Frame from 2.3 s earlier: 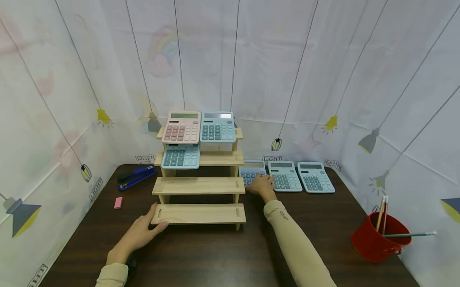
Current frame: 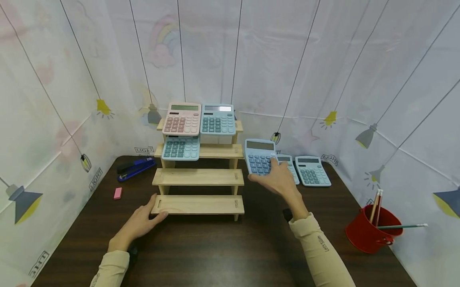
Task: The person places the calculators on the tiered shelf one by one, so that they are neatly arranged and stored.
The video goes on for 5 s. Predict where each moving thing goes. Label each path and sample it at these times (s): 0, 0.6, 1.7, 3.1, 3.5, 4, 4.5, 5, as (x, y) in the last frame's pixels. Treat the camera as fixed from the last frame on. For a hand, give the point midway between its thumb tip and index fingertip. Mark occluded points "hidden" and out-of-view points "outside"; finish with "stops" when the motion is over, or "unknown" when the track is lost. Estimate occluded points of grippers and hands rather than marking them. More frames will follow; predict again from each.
blue calculator with darker blue keys: (261, 157) (253, 155) (227, 154) (219, 152) (218, 151) (217, 149) stops
right hand: (268, 165) (260, 162) (235, 163) (227, 158) (227, 157) (226, 154) (225, 151) (230, 152)

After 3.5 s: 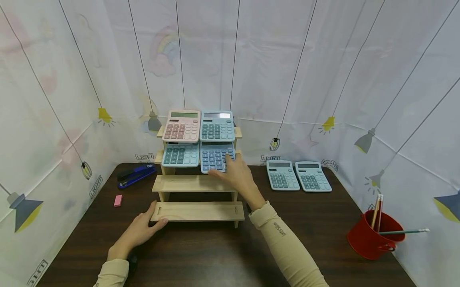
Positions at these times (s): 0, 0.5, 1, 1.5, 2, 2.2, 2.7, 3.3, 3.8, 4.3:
right hand: (226, 162) (225, 160) (224, 157) (229, 157) (256, 163) (268, 169) (288, 178) (291, 178) (289, 176) (283, 176)

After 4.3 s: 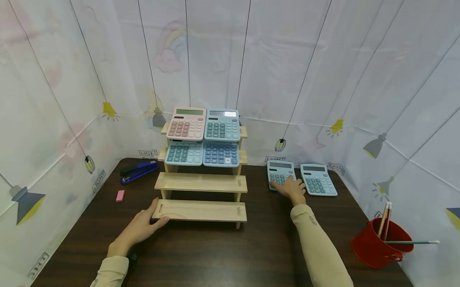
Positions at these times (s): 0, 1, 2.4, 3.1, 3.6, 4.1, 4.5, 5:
light teal calculator: (282, 175) (283, 181) (280, 181) (263, 185) (251, 188) (237, 190) (228, 190) (221, 186)
right hand: (288, 177) (287, 185) (285, 186) (270, 191) (258, 195) (247, 198) (237, 198) (229, 192)

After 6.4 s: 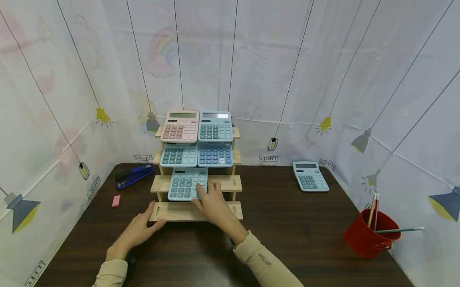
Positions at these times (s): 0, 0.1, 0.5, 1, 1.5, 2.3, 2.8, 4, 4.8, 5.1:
light teal calculator: (188, 183) (187, 183) (179, 182) stops
right hand: (203, 190) (201, 190) (194, 189) (193, 186) (202, 190) (273, 180) (307, 178) (315, 180) (314, 187) (313, 189)

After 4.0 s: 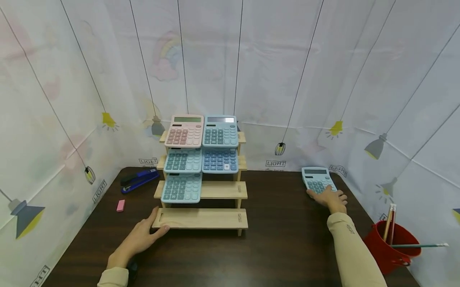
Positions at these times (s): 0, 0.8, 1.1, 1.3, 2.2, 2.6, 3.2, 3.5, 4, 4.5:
light teal calculator: (318, 181) (316, 186) (315, 189) (313, 192) (292, 192) (277, 193) (254, 197) (249, 197) (234, 200) (226, 198)
right hand: (325, 187) (324, 194) (323, 196) (322, 198) (303, 201) (290, 202) (268, 206) (263, 206) (248, 209) (240, 206)

